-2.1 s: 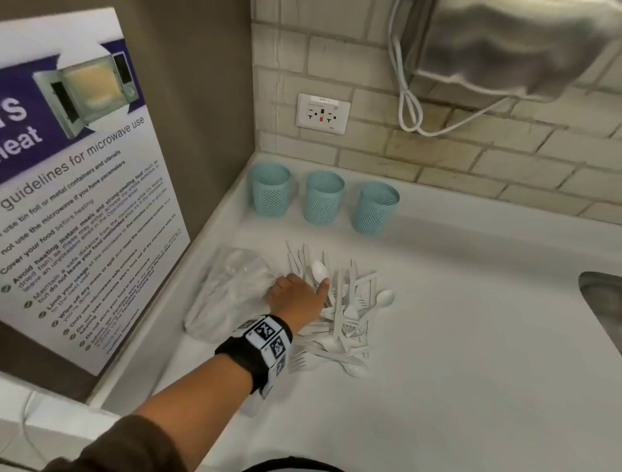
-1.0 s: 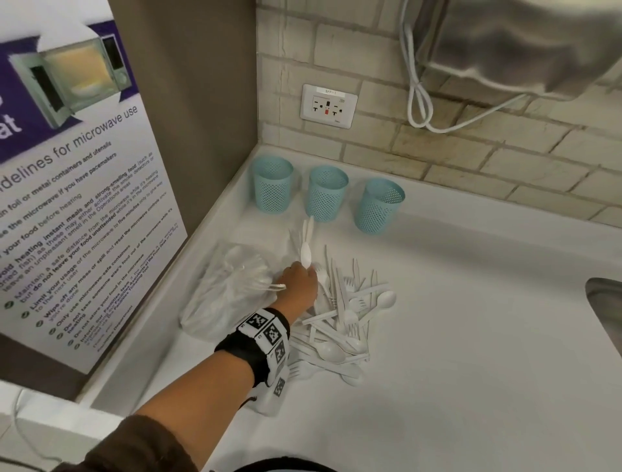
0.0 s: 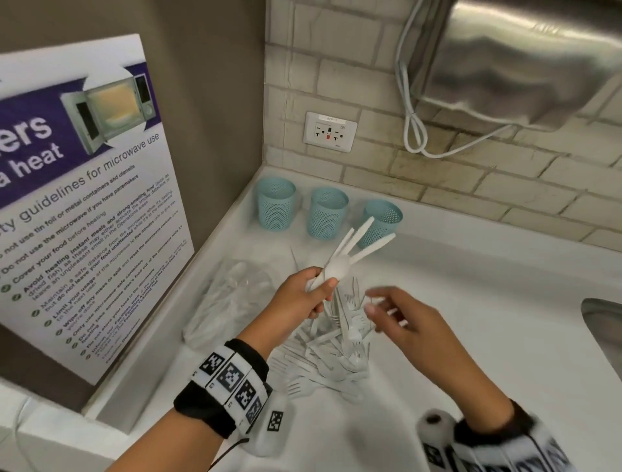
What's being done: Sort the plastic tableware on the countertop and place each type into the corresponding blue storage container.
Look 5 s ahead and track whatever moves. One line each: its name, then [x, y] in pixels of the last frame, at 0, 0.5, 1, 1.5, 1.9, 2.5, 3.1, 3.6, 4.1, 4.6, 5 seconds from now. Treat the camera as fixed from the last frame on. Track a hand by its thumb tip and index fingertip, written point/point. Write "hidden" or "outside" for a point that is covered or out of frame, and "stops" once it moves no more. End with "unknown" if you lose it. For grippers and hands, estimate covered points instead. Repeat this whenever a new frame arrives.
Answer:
white plastic spoon: [333, 272] [337, 276] [362, 273] [342, 278] [333, 283] [419, 218] [375, 205] stops
white plastic fork: [363, 254] [327, 263] [330, 269] [301, 273] [299, 255] [299, 247] [300, 243] [328, 250] [350, 198] hidden hidden
pair of white plastic knives: [347, 248] [331, 247] [332, 263] [312, 279] [305, 261] [304, 264] [314, 253] [329, 272] [305, 260] [306, 254] [313, 249]
left hand: [336, 279]/[338, 278] [318, 280]/[330, 279] [319, 284]/[327, 283] [316, 273]/[313, 270] [316, 263]/[330, 272] [301, 260]/[316, 259] [311, 261]/[320, 257] [328, 274]/[334, 273] [300, 274]/[310, 264] [302, 265]/[311, 256] [300, 264]/[313, 265]
right hand: [365, 307]/[360, 298] [348, 263]/[348, 272] [331, 278]/[334, 246] [343, 281]/[349, 278] [323, 275]/[321, 286] [427, 217]/[417, 213] [393, 216]/[401, 209] [328, 225]/[325, 227] [377, 200]/[375, 193] [328, 208]/[324, 214] [313, 226]/[308, 231]

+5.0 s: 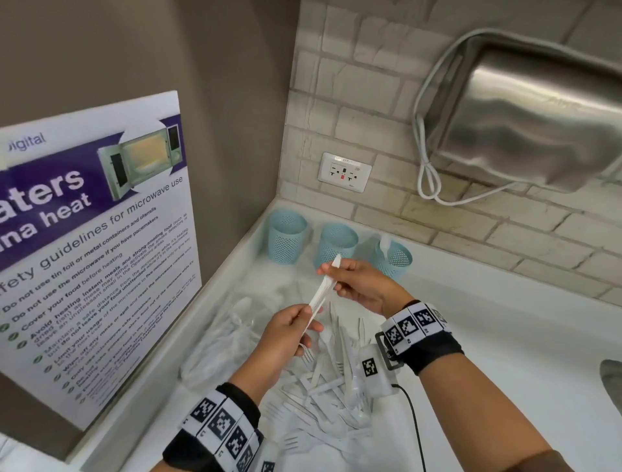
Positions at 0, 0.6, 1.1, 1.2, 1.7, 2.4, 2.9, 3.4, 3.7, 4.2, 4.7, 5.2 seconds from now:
pair of white plastic knives: [322, 292] [312, 219] [283, 231] stops
bunch of white plastic spoons: hidden hidden hidden hidden hidden [320, 361] [317, 328] [324, 311] [312, 316] [282, 313] [285, 312] [317, 331]
white plastic fork: hidden hidden hidden hidden hidden hidden hidden hidden [318, 356] [319, 375] [353, 323] [346, 322]
left hand: [308, 307]/[321, 308] [291, 303]/[303, 301] [292, 309]/[303, 304] [296, 313]/[307, 308] [298, 338]/[311, 333] [284, 338]/[299, 331] [273, 325]/[286, 329] [316, 320]/[329, 336] [309, 305]/[329, 315] [289, 305]/[299, 313] [294, 314]/[300, 322] [325, 332]/[337, 332]
right hand: [323, 267]/[317, 272] [332, 211]/[326, 216] [319, 231]/[316, 221] [327, 244]/[319, 237] [292, 434]/[306, 354] [310, 375]/[310, 363] [326, 350]/[324, 349] [329, 336]/[324, 338] [319, 351]/[308, 330] [316, 357]/[300, 349] [349, 338]/[352, 303] [340, 328]/[336, 312]

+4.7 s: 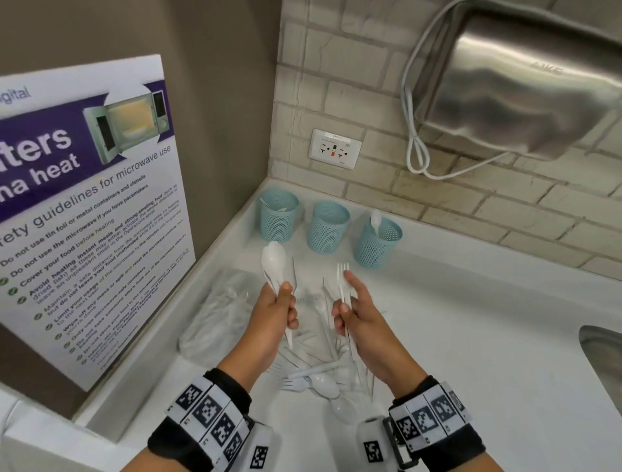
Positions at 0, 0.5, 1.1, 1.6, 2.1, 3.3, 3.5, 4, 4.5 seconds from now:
bunch of white plastic spoons: [278, 282] [309, 299] [312, 298] [303, 286] [271, 282] [304, 275] [308, 276] [317, 282] [321, 281]
white plastic fork: [344, 292] [337, 290] [347, 290] [348, 282] [368, 287] [349, 277] [351, 271] [352, 273] [347, 271]
left hand: [286, 284]/[292, 291] [317, 300]/[328, 300] [319, 302]/[324, 308] [315, 302]/[318, 300] [285, 283]/[296, 286] [310, 291]/[316, 281] [309, 286]/[319, 288] [318, 294]/[327, 283] [311, 292]/[324, 280]
right hand: [340, 306]/[342, 273] [331, 296]/[327, 281] [352, 280]/[345, 284] [333, 284]/[329, 293] [355, 283]/[354, 284] [326, 273]/[319, 276] [326, 272]/[321, 272] [327, 272]/[323, 280] [326, 271]/[323, 275]

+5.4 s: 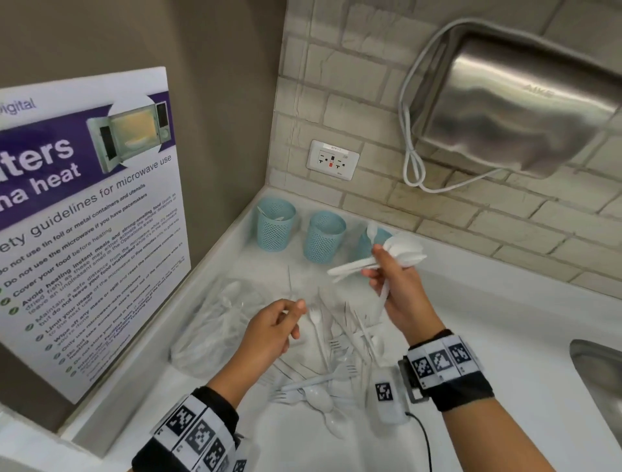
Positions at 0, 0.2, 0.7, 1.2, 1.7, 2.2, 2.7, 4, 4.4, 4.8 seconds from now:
bunch of white plastic spoons: [383, 259] [412, 232] [400, 237] [386, 242] stops
white plastic fork: [385, 290] [429, 229] [416, 232] [417, 223] [364, 223] [335, 221] stops
white plastic knife: hidden hidden hidden hidden hidden hidden hidden [318, 318] [293, 301] [324, 308]
left hand: [301, 300]/[307, 313] [298, 301]/[307, 312] [292, 301]/[301, 311] [296, 305]/[303, 314] [294, 305]/[300, 314] [290, 305]/[298, 315] [287, 394]/[288, 361] [306, 364]/[303, 330] [344, 393]/[338, 298] [306, 319]/[312, 314]
right hand: [376, 249]/[374, 250] [413, 222]/[411, 226] [400, 229]/[398, 240] [405, 213]/[411, 214] [369, 204]/[362, 201] [347, 228]/[351, 216] [336, 307]/[342, 287] [341, 337]/[348, 350] [335, 324]/[337, 336] [345, 302]/[336, 313]

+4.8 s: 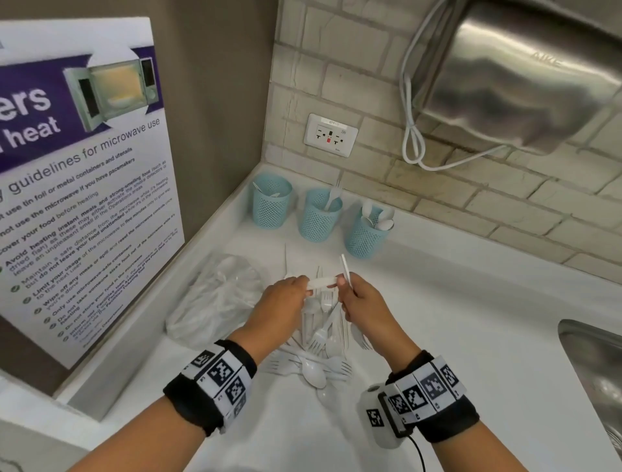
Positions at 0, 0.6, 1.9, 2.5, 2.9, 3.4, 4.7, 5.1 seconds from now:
white plastic knife: [319, 283] [293, 270] [283, 273] [277, 270] [295, 262] [303, 273] [286, 270] [285, 267]
white plastic fork: hidden hidden [297, 261] [284, 265] [313, 255] [319, 273] [326, 202] [326, 202]
white plastic spoon: [354, 307] [322, 317] [347, 298] [316, 300] [332, 328] stops
left hand: [300, 294]/[307, 289] [295, 281]/[293, 291] [288, 277]/[300, 289] [284, 268]/[295, 276] [301, 270]/[307, 276] [305, 280]/[313, 267] [283, 274]/[298, 269] [284, 270]/[297, 270]
right hand: [340, 277]/[330, 288] [334, 323]/[325, 317] [363, 263]/[350, 265] [313, 303]/[318, 300] [320, 260]/[310, 270] [322, 266]/[312, 256] [303, 216]/[301, 218] [286, 250]/[288, 253]

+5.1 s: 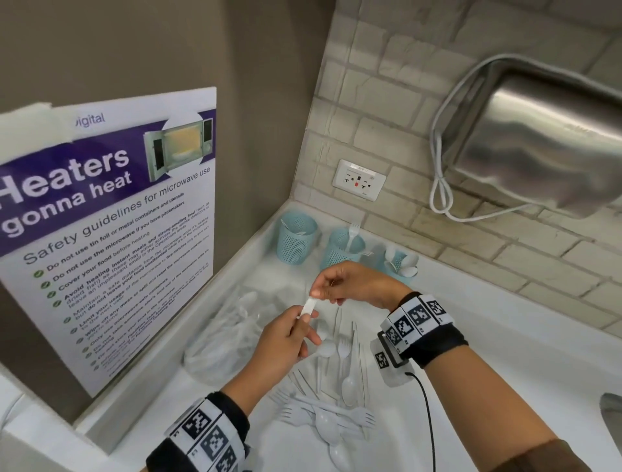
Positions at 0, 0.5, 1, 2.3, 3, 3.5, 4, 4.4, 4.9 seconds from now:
white plastic knife: [307, 309] [343, 222] [296, 233] stops
bunch of mixed white plastic cutlery: [326, 416] [326, 416] [326, 416] [315, 371] [333, 347] [313, 325] [280, 313] [288, 322] [311, 326]
white plastic fork: hidden hidden hidden hidden hidden [320, 358] [328, 344] [365, 342] [359, 320]
left hand: [306, 313]/[319, 314] [298, 313]/[310, 315] [291, 319]/[302, 319] [289, 330]/[304, 328] [314, 342]/[317, 356] [322, 318]/[328, 336] [292, 305]/[295, 310] [299, 316]/[308, 322] [323, 331]/[332, 341]
right hand: [310, 293]/[311, 295] [371, 221]/[366, 221] [334, 239]/[330, 225] [325, 391]/[323, 371] [334, 356]/[341, 365] [305, 372]/[323, 316] [341, 355]/[333, 350] [387, 324]/[376, 329] [342, 307]/[344, 300]

